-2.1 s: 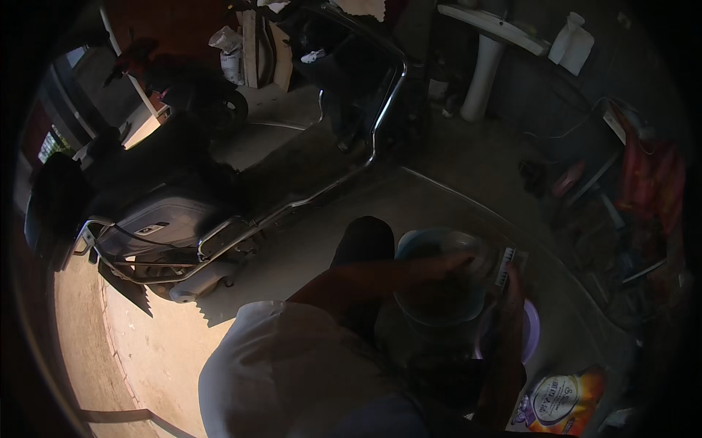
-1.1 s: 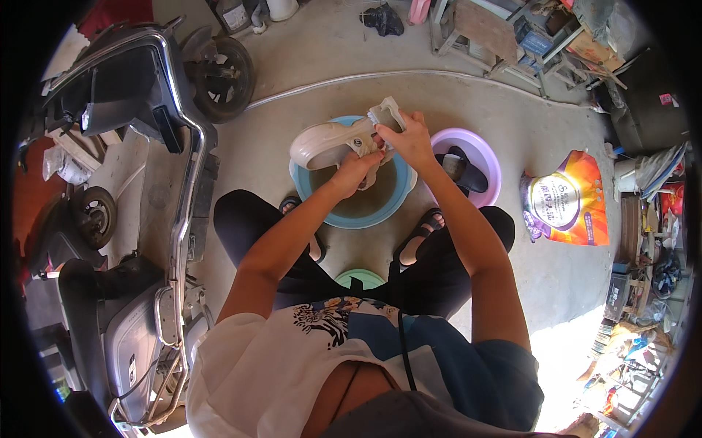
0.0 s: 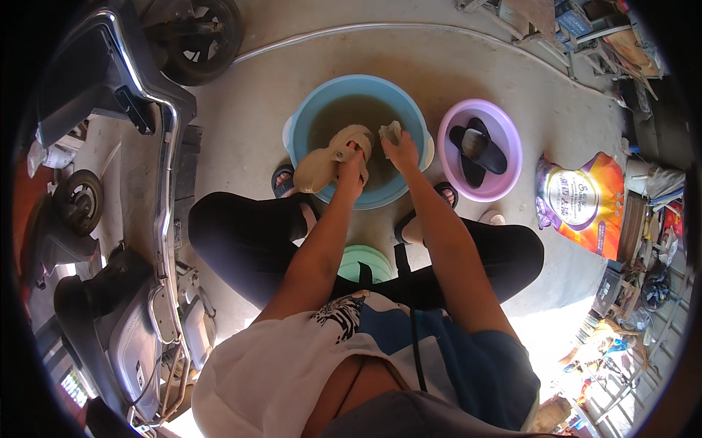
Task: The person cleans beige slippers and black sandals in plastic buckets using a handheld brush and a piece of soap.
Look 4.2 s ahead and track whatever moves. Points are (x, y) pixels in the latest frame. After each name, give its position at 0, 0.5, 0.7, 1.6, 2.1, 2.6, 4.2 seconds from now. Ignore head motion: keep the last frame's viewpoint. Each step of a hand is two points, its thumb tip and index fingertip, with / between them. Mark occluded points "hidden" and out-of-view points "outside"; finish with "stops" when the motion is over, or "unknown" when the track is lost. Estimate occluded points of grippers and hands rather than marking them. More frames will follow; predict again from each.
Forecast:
beige slipper: (332, 158) (339, 162) (334, 168) (342, 151) (356, 152) (355, 147) (345, 149)
handheld scrub brush: (391, 134) (384, 143) (344, 144) (368, 144) (407, 118) (394, 119) (396, 120)
left hand: (360, 150)/(356, 140) (368, 159)/(358, 151) (370, 158)/(360, 142) (352, 138)/(369, 135) (342, 139)/(359, 133) (357, 137)/(376, 127) (368, 153)/(368, 140)
right hand: (382, 141)/(402, 132) (377, 144)/(381, 145) (344, 155)/(355, 138) (361, 151)/(375, 141) (400, 112)/(404, 115) (377, 137)/(398, 112) (387, 137)/(410, 116)

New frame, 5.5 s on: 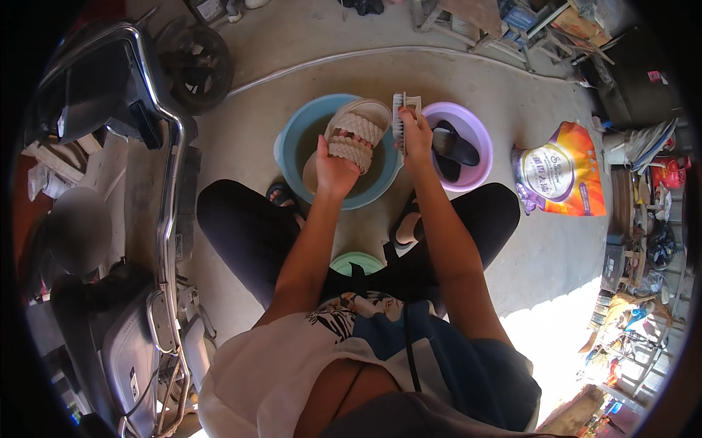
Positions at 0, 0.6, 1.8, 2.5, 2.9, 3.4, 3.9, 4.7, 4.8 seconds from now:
beige slipper: (351, 138) (331, 141) (342, 143) (336, 132) (343, 143) (340, 157) stops
handheld scrub brush: (406, 118) (361, 111) (390, 111) (369, 143) (376, 152) (363, 149) (374, 151) (369, 149) (369, 154)
left hand: (322, 133)/(346, 127) (345, 138)/(350, 126) (333, 133)/(339, 135) (312, 128)/(317, 118) (317, 139)/(334, 130) (337, 146)/(350, 143) (333, 160)/(317, 157) (337, 174)/(335, 179) (330, 172)/(339, 177)
right hand: (394, 113)/(397, 111) (359, 132)/(373, 104) (385, 129)/(392, 109) (358, 155)/(370, 139) (380, 144)/(374, 143) (356, 155)/(372, 143) (366, 152)/(377, 148) (360, 143)/(372, 141) (360, 150)/(369, 151)

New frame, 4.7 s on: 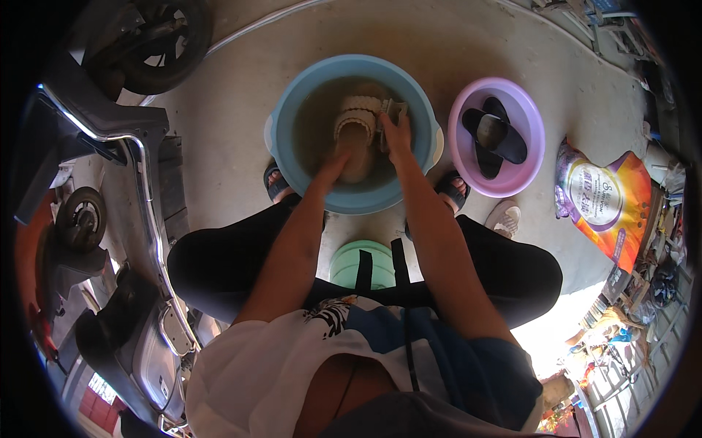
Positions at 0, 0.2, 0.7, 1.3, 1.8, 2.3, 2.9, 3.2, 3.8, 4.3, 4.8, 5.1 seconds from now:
beige slipper: (355, 129) (356, 130) (344, 104) (347, 135) (344, 116) (348, 122) (364, 127) (377, 145) (376, 152) (347, 144) (355, 153) (359, 160)
handheld scrub brush: (393, 120) (392, 131) (355, 165) (337, 212) (357, 173) (362, 196) (379, 181) (409, 83) (417, 81) (369, 198) (405, 162) (405, 168)
left hand: (349, 149)/(347, 150) (341, 148)/(352, 151) (330, 137)/(346, 134) (333, 163)/(350, 157) (344, 153)/(361, 144) (346, 151)/(362, 146) (355, 163)/(368, 155) (363, 173)/(377, 167) (362, 185)/(379, 178) (355, 168)/(367, 162) (329, 165)/(353, 148) (334, 163)/(363, 150)
right hand: (382, 113)/(398, 107) (381, 127)/(392, 123) (348, 186)/(369, 154) (332, 229)/(349, 197) (347, 180)/(378, 151) (355, 209)/(380, 183) (365, 190)/(393, 162) (395, 93)/(426, 76) (399, 86)/(431, 71) (361, 213)/(387, 191) (390, 161)/(401, 144) (386, 180)/(407, 154)

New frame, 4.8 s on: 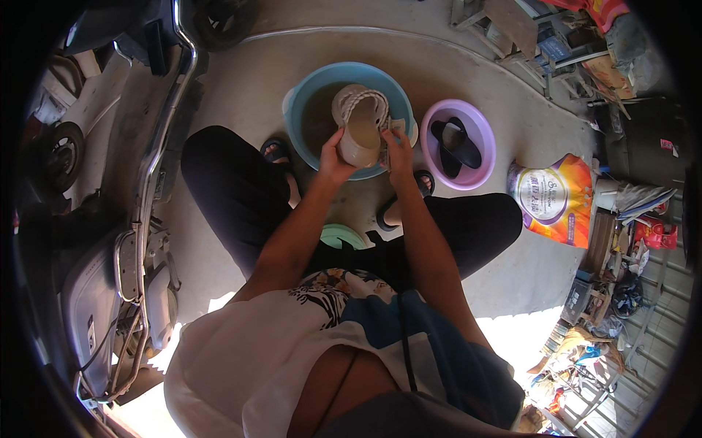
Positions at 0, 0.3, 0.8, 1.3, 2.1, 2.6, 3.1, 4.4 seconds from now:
beige slipper: (359, 123) (362, 126) (362, 126) (376, 124) (354, 124) (355, 127) (346, 144) (354, 119)
handheld scrub brush: (393, 138) (395, 135) (396, 132) (355, 156) (384, 147) (379, 144) (370, 108) (395, 113)
left hand: (338, 127)/(356, 121) (343, 123)/(366, 120) (346, 124)/(364, 122) (348, 131)/(361, 137) (331, 128)/(329, 130) (343, 98)/(344, 109) (353, 123)/(350, 120) (355, 126)/(338, 93)
right hand: (384, 130)/(390, 129) (381, 139)/(397, 127) (382, 134)/(393, 130) (351, 161)/(359, 150) (374, 146)/(390, 141) (375, 133)/(374, 139) (365, 116)/(378, 107) (389, 112)/(393, 108)

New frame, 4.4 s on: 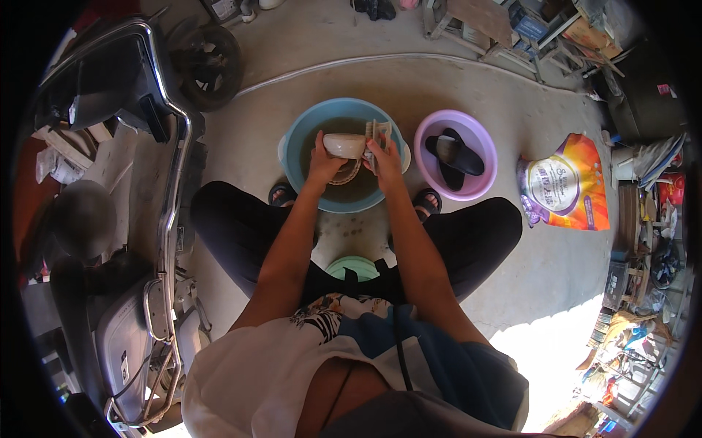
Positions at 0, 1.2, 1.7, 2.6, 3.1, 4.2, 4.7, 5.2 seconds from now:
beige slipper: (343, 153) (339, 170) (347, 165) (340, 166) (352, 152) (349, 172) (351, 154) (337, 152)
handheld scrub brush: (378, 139) (355, 154) (379, 135) (349, 156) (389, 120) (345, 143) (397, 137) (367, 134)
left hand: (345, 160)/(323, 132) (321, 180)/(327, 174) (322, 186)/(327, 177) (319, 182)/(328, 174) (320, 184)/(333, 175) (353, 165)/(338, 141) (335, 165)/(326, 141) (326, 164)/(313, 143)
right hand: (370, 140)/(377, 134) (347, 168)/(359, 155) (368, 139)/(377, 136) (344, 167)/(360, 148) (386, 115)/(386, 114) (346, 161)/(350, 131) (387, 142)/(399, 137) (359, 174)/(367, 157)

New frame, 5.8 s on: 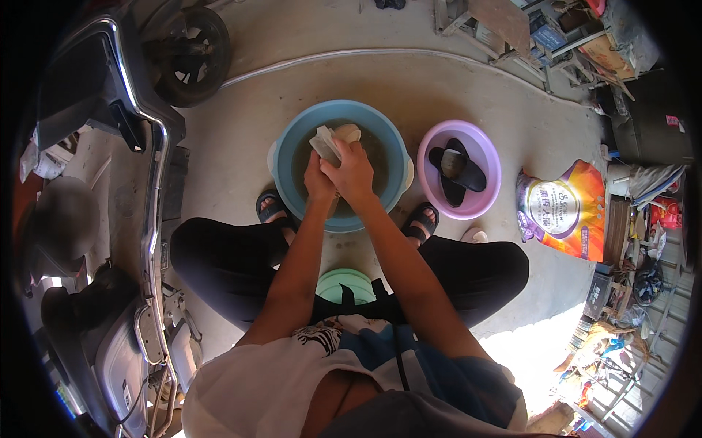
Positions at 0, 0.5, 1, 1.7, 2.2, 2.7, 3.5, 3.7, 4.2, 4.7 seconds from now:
beige slipper: (344, 153) (364, 160) (361, 181) (355, 194) (341, 202) (349, 183) (335, 180) (330, 177) (334, 184) (330, 188)
handheld scrub brush: (326, 146) (402, 136) (389, 146) (376, 157) (340, 161) (369, 167) (384, 166) (379, 162) (373, 154) (364, 156)
left hand: (336, 161)/(322, 142) (346, 167)/(340, 140) (357, 182)/(343, 157) (350, 185)/(344, 171) (343, 186)/(337, 176) (348, 191)/(336, 172) (316, 168)/(308, 164) (314, 165)/(302, 164) (306, 178)/(303, 173) (304, 178)/(303, 179)
right hand: (325, 162)/(338, 139) (401, 132)/(399, 132) (385, 150)/(387, 142) (359, 170)/(376, 156) (329, 177)/(349, 159) (363, 175)/(368, 165) (377, 165)/(383, 166) (372, 162)/(380, 164) (362, 155)/(377, 152) (354, 161)/(371, 155)

